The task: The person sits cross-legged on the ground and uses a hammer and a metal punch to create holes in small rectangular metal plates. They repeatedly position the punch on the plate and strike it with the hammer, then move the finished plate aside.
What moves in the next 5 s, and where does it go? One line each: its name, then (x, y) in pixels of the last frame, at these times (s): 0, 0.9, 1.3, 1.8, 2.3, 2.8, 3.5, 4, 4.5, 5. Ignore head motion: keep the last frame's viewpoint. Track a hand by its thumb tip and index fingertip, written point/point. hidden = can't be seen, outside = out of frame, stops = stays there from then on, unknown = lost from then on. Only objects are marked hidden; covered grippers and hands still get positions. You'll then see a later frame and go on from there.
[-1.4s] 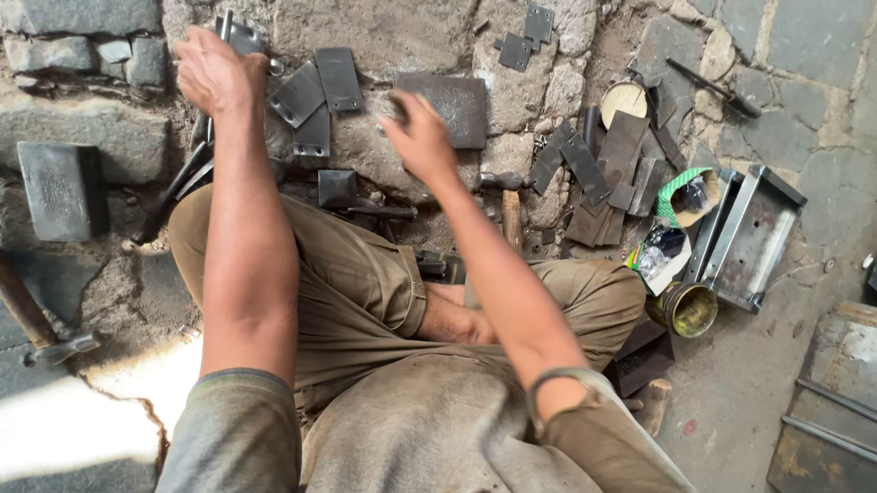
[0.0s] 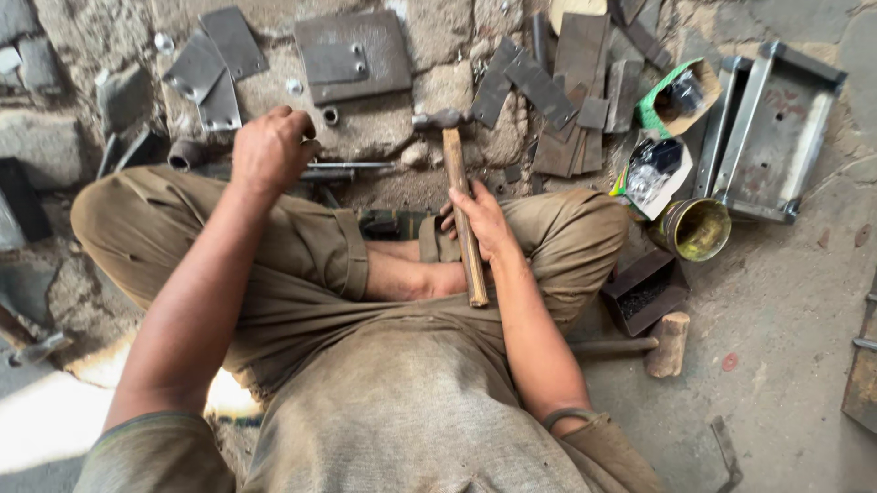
wooden-handled ball-peen hammer: (459, 192) (457, 192) (459, 194) (511, 98) (450, 86) (489, 123) (454, 101) (508, 60) (420, 82) (412, 105)
short steel punch: (304, 138) (397, 206) (340, 25) (357, 37) (349, 35) (347, 42) (357, 56) hidden hidden hidden
left hand: (322, 155)/(313, 140) (394, 220)/(391, 202) (355, 39)/outside (366, 47)/(356, 17) (361, 51)/outside (361, 54)/(349, 31) (372, 72)/(351, 10) (338, 72)/(303, 59) (342, 74)/(308, 65) (342, 76)/(312, 66)
right hand: (453, 190)/(451, 185) (463, 219)/(448, 220) (449, 231)/(452, 229) (488, 196)/(489, 174) (461, 154)/(458, 161) (487, 193)/(475, 188) (464, 161)/(464, 170) (527, 174)/(511, 170) (449, 142)/(448, 154) (441, 160)/(451, 169)

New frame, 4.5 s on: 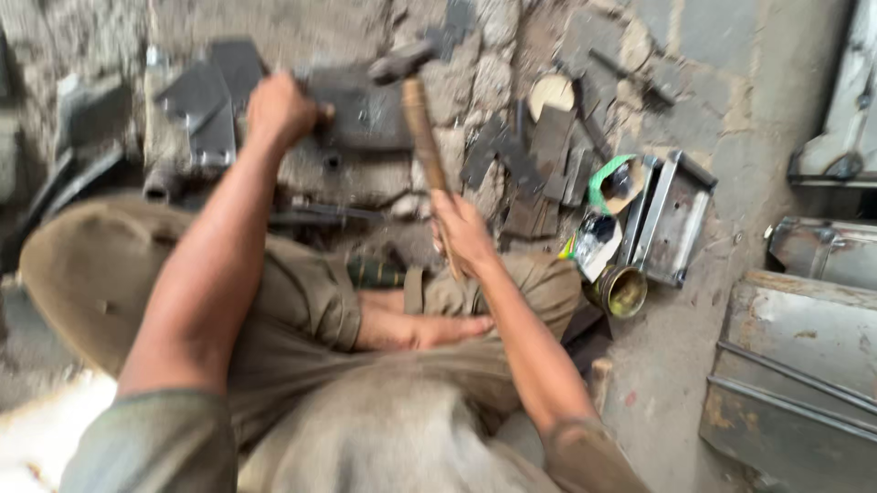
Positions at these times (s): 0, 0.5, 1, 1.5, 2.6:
wooden-handled ball-peen hammer: (425, 144) (414, 162) (515, 155) (413, 152) (412, 132)
small rectangular metal plate with two holes: (340, 110) (342, 106) (341, 128) (338, 119) (332, 100)
left hand: (332, 112)/(293, 96) (331, 114)/(298, 97) (296, 108)/(311, 99) (329, 119)/(291, 108) (326, 103)/(286, 91)
right hand: (439, 199)/(433, 208) (429, 214)/(433, 221) (498, 242)/(474, 236) (432, 207)/(431, 218) (425, 189)/(420, 195)

